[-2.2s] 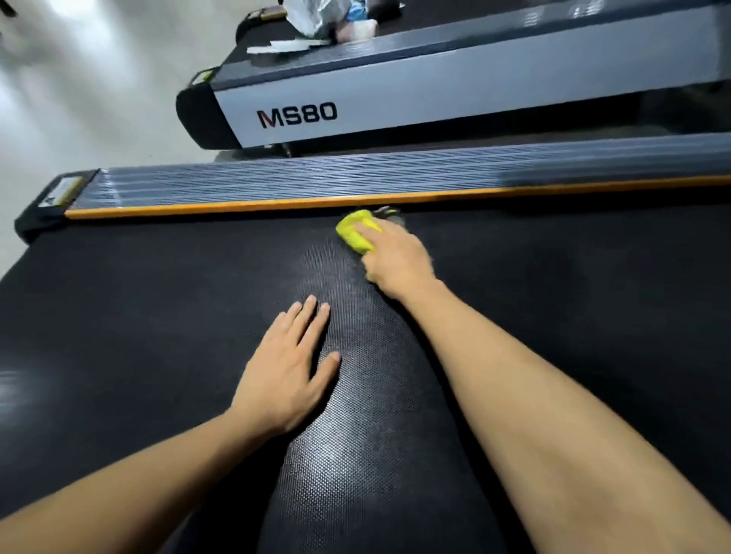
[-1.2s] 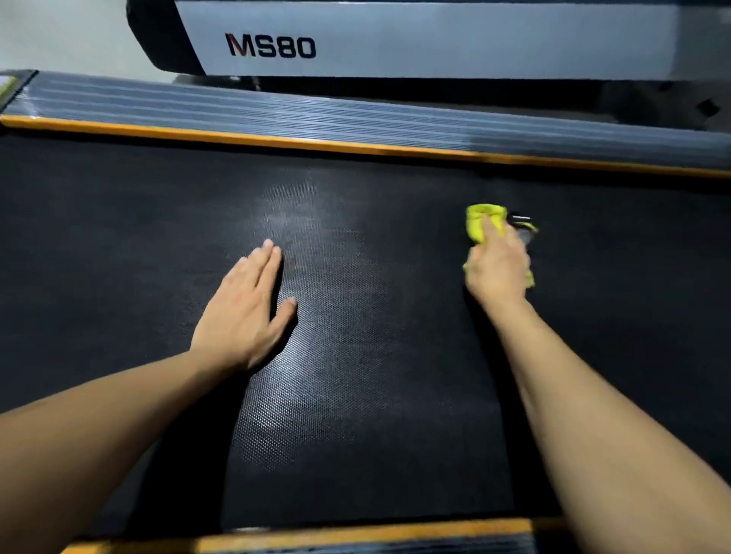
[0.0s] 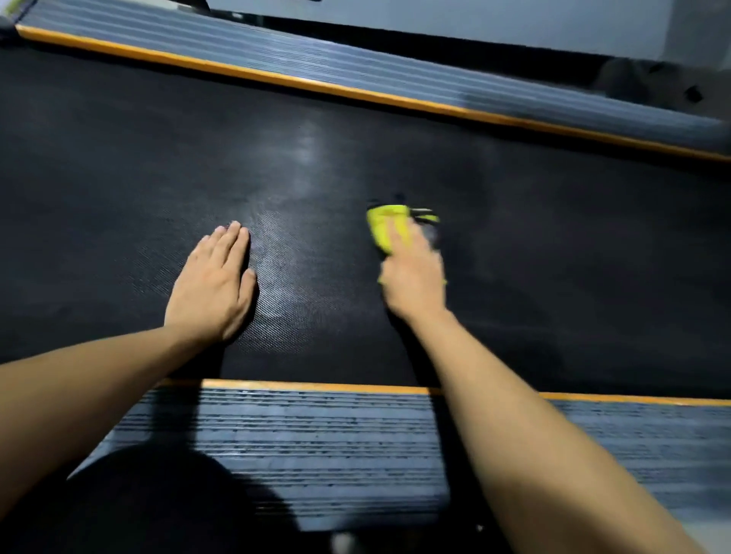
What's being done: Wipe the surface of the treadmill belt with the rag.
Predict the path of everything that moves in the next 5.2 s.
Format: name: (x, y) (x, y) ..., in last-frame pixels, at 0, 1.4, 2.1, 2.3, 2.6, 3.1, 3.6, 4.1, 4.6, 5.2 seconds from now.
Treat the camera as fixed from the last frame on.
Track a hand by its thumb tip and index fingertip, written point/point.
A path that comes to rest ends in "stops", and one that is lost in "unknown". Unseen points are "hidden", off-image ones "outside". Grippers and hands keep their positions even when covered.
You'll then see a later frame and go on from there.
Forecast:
yellow and gray cleaning rag: (399, 231) (307, 301) (249, 300) (241, 299) (236, 299) (289, 115) (146, 77) (203, 102) (304, 133) (246, 156)
left hand: (251, 269)/(239, 233) (218, 355)/(213, 276) (216, 357)/(200, 279) (189, 354)/(190, 278) (167, 295)/(174, 253) (189, 244)/(192, 199) (119, 202)/(109, 169) (110, 201)/(87, 168) (99, 200)/(72, 168) (98, 201)/(72, 170)
right hand: (391, 268)/(394, 222) (314, 347)/(301, 293) (243, 349)/(234, 290) (248, 341)/(227, 286) (246, 341)/(226, 285) (278, 134)/(288, 111) (150, 106)/(140, 85) (196, 125)/(202, 112) (290, 157)/(304, 131) (237, 192)/(239, 156)

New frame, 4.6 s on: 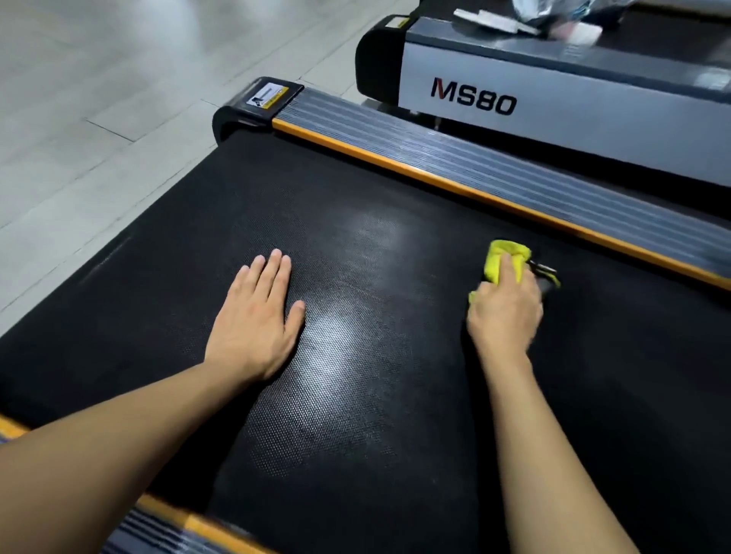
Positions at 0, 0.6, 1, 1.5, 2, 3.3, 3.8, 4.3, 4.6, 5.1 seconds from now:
yellow and gray cleaning rag: (512, 265) (446, 279) (524, 328) (299, 287) (370, 333) (460, 471) (192, 424) (164, 364) (297, 177) (224, 210)
left hand: (301, 300)/(284, 257) (300, 301)/(282, 258) (261, 384)/(260, 324) (233, 428)/(227, 321) (218, 428)/(210, 324) (168, 458)/(176, 342) (131, 426)/(101, 367) (116, 374)/(119, 322) (124, 364)/(117, 327) (119, 298)/(114, 263)
right hand: (488, 287)/(508, 261) (426, 314)/(436, 275) (493, 347)/(513, 314) (291, 329)/(290, 278) (341, 369)/(361, 321) (452, 533)/(449, 451) (216, 471)/(170, 419) (198, 389)/(158, 355) (302, 200)/(298, 176) (242, 232)/(225, 204)

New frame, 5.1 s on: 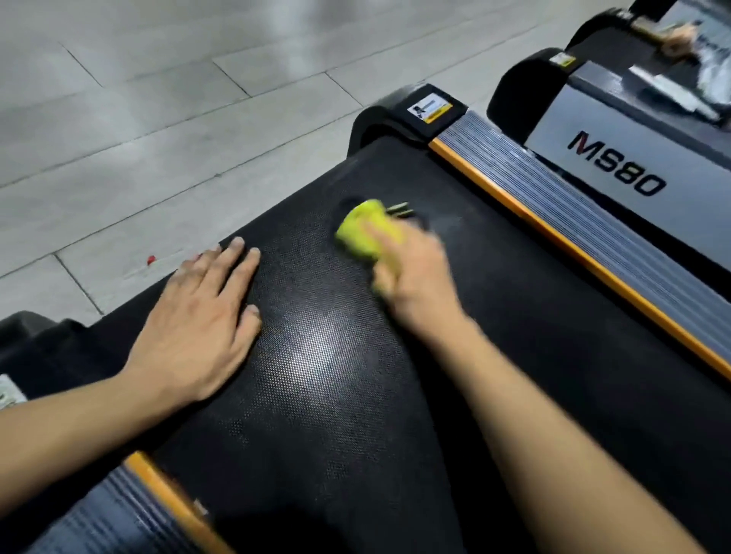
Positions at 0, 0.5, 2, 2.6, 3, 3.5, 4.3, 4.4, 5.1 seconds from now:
yellow and gray cleaning rag: (371, 232) (294, 241) (293, 209) (146, 305) (149, 377) (327, 266) (383, 143) (351, 160) (292, 269)
left hand: (252, 306)/(248, 257) (255, 306)/(248, 258) (183, 327)/(184, 271) (53, 307)/(95, 287) (77, 291)/(108, 271) (228, 285)/(245, 254) (284, 303)/(283, 254) (285, 304)/(284, 256) (275, 309)/(265, 272)
right hand: (384, 263)/(371, 224) (306, 278)/(275, 243) (305, 235)/(297, 178) (197, 332)/(163, 279) (163, 425)/(135, 365) (353, 296)/(339, 259) (393, 160)/(400, 135) (362, 182)/(366, 150) (291, 314)/(296, 263)

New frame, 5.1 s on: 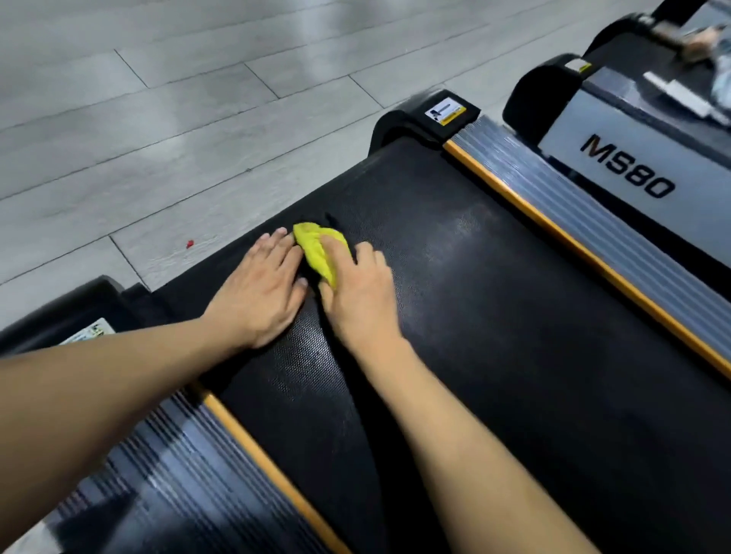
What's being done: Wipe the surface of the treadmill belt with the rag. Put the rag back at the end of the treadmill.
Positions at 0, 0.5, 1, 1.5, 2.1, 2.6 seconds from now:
yellow and gray cleaning rag: (321, 249) (358, 294) (285, 392) (145, 506) (172, 473) (173, 505)
left hand: (306, 282)/(297, 253) (237, 309)/(258, 276) (238, 365)/(222, 399) (183, 445)/(195, 430) (146, 490)/(195, 423) outside/(174, 481)
right hand: (318, 287)/(324, 245) (366, 334)/(375, 295) (281, 425)/(298, 360) (204, 469)/(302, 350) (205, 451)/(236, 403) outside/(202, 517)

